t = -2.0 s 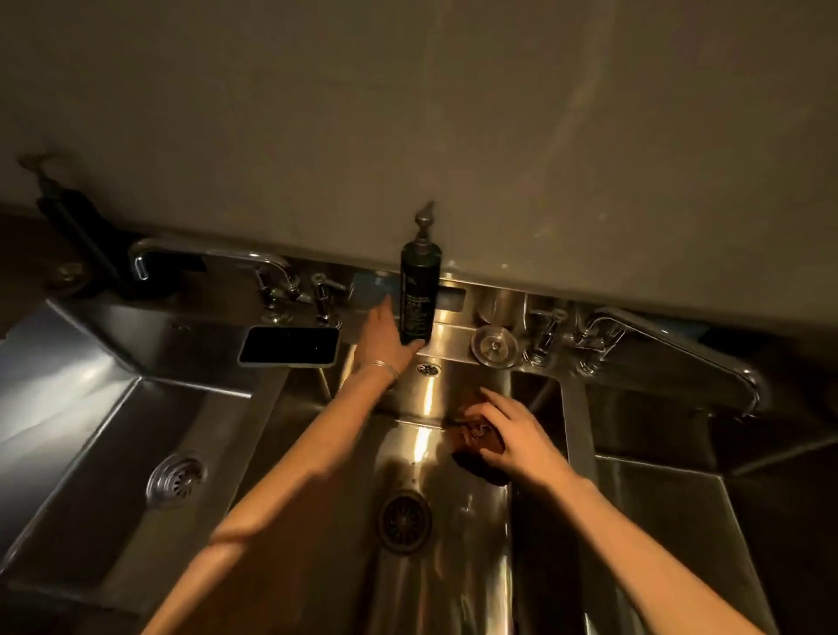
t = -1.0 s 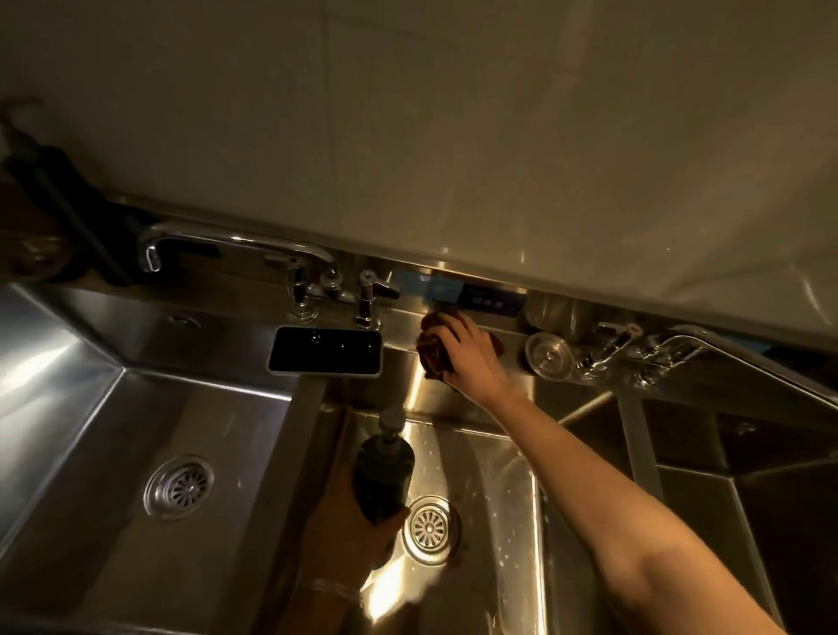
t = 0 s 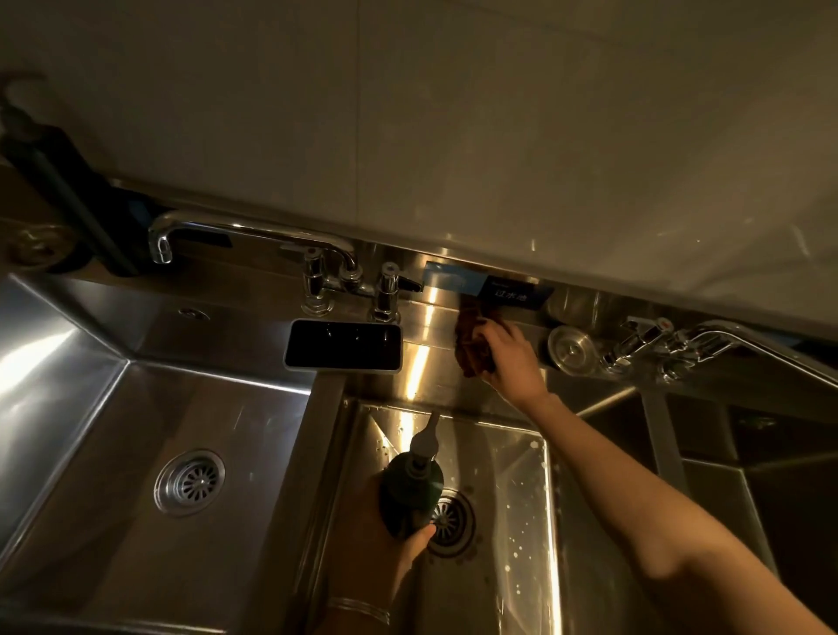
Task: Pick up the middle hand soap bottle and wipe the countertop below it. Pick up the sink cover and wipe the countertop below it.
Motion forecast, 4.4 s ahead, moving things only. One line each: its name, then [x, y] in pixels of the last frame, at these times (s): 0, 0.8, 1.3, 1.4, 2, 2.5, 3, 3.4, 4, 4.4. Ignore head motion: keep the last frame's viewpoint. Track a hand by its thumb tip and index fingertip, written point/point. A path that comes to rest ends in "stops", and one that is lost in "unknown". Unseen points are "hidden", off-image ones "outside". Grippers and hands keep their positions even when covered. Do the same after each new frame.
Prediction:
dark green pump soap bottle: [411, 490] [443, 459] [433, 469] [429, 471] [449, 395] [510, 283] [494, 275] stops
round metal sink cover: [574, 350] [574, 350] [574, 350] [574, 350] [574, 350] [574, 350] [574, 350] [574, 350] [577, 350] [493, 425]
reddish-brown cloth: [477, 343] [466, 342] [498, 347] [489, 346] [510, 398] [572, 471] [578, 472] [598, 477] [636, 449] [599, 411]
left hand: [435, 520]/[398, 470] [457, 501]/[424, 461] [447, 506]/[422, 460] [445, 505]/[420, 456] [470, 436]/[434, 395] [533, 310]/[499, 264] [517, 301]/[481, 256] [517, 312]/[483, 264] [576, 346]/[571, 338] [482, 455]/[498, 428]
right hand: [479, 373]/[476, 333] [459, 360]/[460, 316] [486, 357]/[496, 321] [473, 356]/[486, 322] [512, 419]/[509, 377] [580, 486]/[565, 433] [580, 489]/[572, 429] [597, 492]/[589, 435] [644, 464]/[627, 416] [607, 432]/[595, 383]

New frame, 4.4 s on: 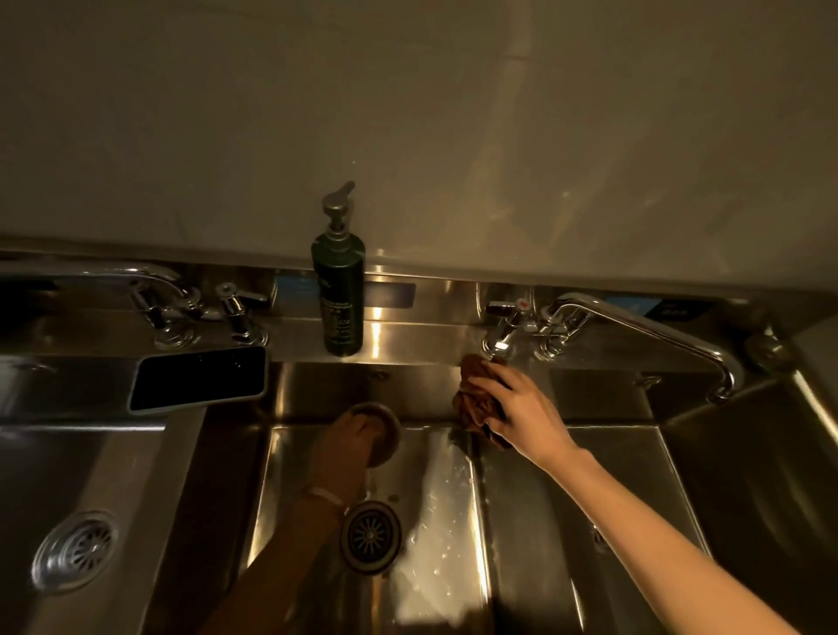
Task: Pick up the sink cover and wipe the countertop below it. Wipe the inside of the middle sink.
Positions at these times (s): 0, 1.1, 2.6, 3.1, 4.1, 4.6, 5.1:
round metal sink cover: [372, 433] [325, 463] [448, 340] stops
reddish-brown cloth: [478, 401] [437, 355] [523, 409] [560, 575] outside [247, 499] [258, 466]
left hand: [369, 467]/[381, 435] [320, 485]/[331, 467] [460, 353]/[457, 335] [458, 619]/[458, 591] outside [144, 619]/[132, 565] [150, 611]/[139, 558]
right hand: [488, 421]/[471, 374] [435, 375]/[433, 338] [533, 430]/[517, 383] [573, 606]/[547, 562] outside/[349, 627] [241, 518]/[241, 456] [244, 459]/[247, 433]

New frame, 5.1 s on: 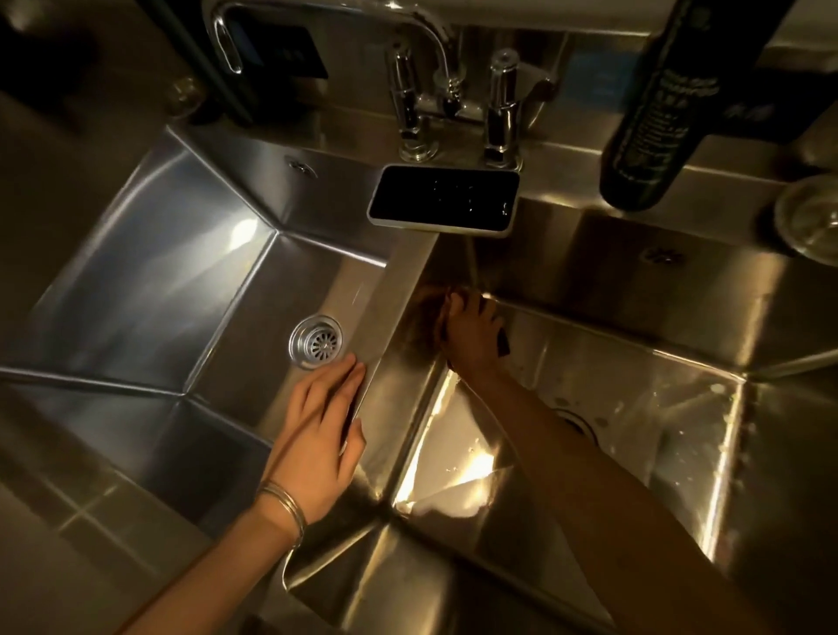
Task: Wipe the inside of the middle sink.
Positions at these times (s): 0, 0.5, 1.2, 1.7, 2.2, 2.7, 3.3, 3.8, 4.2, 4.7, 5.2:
reddish-brown cloth: [465, 327] [475, 302] [453, 359] [470, 380] [376, 417] [412, 391] [427, 423] [393, 484] [374, 470] [390, 451] [442, 397]
left hand: [364, 415]/[361, 365] [355, 411]/[357, 367] [343, 413]/[349, 366] outside/[384, 630] outside/[388, 634] outside outside outside outside stops
right hand: [454, 315]/[461, 291] [460, 289]/[469, 268] [435, 370]/[449, 325] [454, 407]/[441, 367] [399, 451]/[366, 428] [422, 427]/[402, 391] [420, 437]/[419, 398] [402, 508]/[379, 474] [390, 511]/[363, 476] [388, 471]/[377, 443] [436, 404]/[431, 383]

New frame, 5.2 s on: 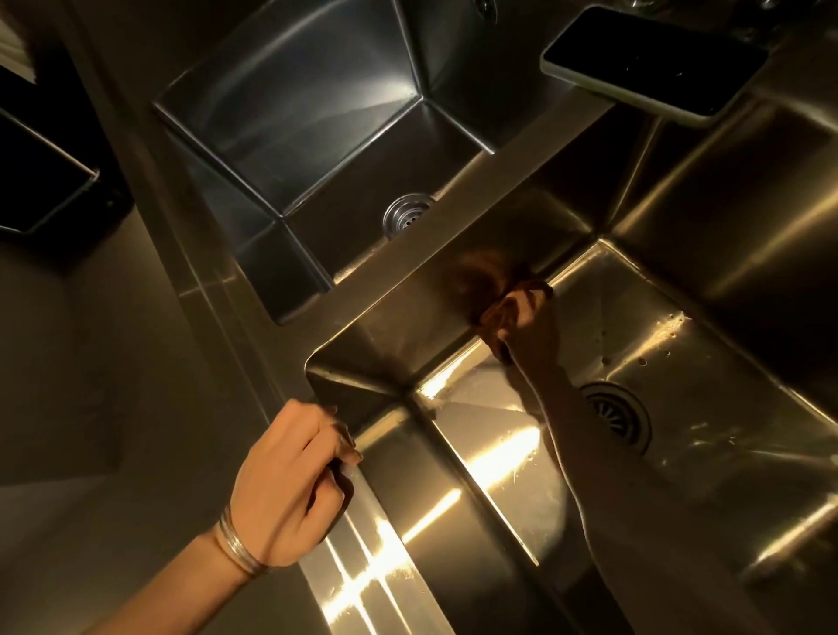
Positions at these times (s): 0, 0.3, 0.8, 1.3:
reddish-brown cloth: [511, 318] [543, 264] [451, 389] [374, 384]
left hand: [337, 464]/[358, 455] [335, 461]/[356, 452] [325, 455]/[341, 441] [295, 429]/[288, 375]
right hand: [500, 322]/[506, 300] [524, 276]/[541, 245] [450, 401]/[436, 373] [395, 417]/[364, 377]

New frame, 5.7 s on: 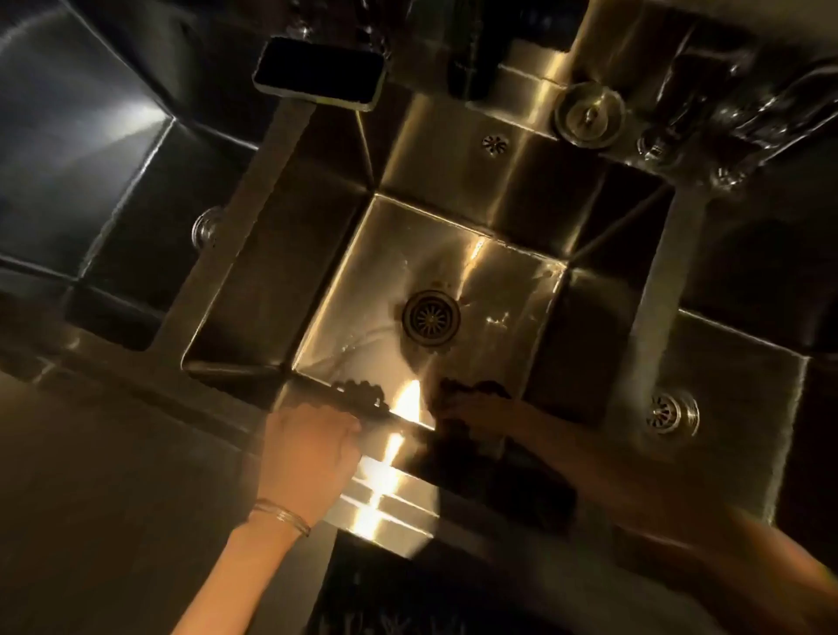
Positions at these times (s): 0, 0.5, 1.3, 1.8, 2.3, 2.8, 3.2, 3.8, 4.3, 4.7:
reddish-brown cloth: [469, 406] [448, 418] [478, 411] [491, 407] [538, 429] [522, 415] [507, 390] [535, 352] [569, 290] [581, 244]
left hand: [351, 439]/[354, 444] [427, 390]/[441, 379] [442, 430]/[480, 425] [472, 408]/[500, 423] [527, 436]/[531, 446] [512, 427]/[516, 434] [487, 407]/[520, 398] [523, 361]/[549, 352] [558, 298]/[587, 284] [576, 256]/[600, 243]
right hand: [455, 419]/[446, 404] [404, 485]/[415, 447] [409, 471]/[415, 448] [418, 469]/[431, 448] [417, 467]/[429, 457] [415, 468]/[423, 454] [417, 469]/[429, 451] [519, 426]/[514, 409] [522, 429]/[511, 411] [522, 430]/[505, 410]

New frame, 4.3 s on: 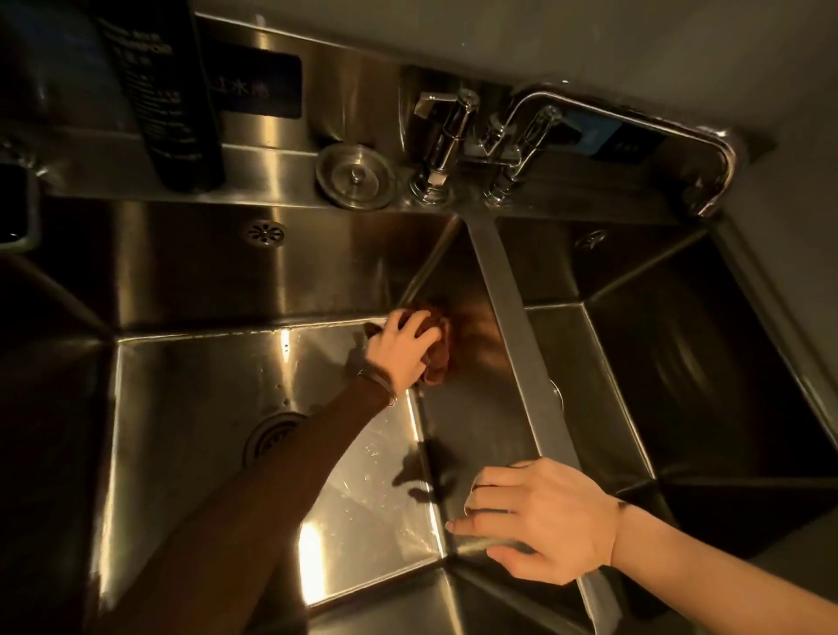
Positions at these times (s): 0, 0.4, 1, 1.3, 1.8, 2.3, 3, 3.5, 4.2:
reddish-brown cloth: [424, 346] [411, 296] [355, 290] [380, 279] [378, 328] [291, 258] [177, 334] [197, 309] [314, 342]
left hand: [419, 359]/[436, 331] [413, 310]/[427, 288] [362, 298]/[362, 306] [400, 290]/[403, 290] [398, 326]/[396, 321] [294, 259]/[301, 263] [161, 343]/[180, 332] [182, 343]/[199, 313] [308, 347]/[321, 329]
right hand: [486, 547]/[458, 529] [486, 550]/[452, 533] [454, 383]/[429, 376] [455, 382]/[431, 378] [458, 380]/[434, 376] [450, 378]/[421, 375] [453, 381]/[419, 379] [456, 379]/[426, 379] [458, 378]/[430, 379]

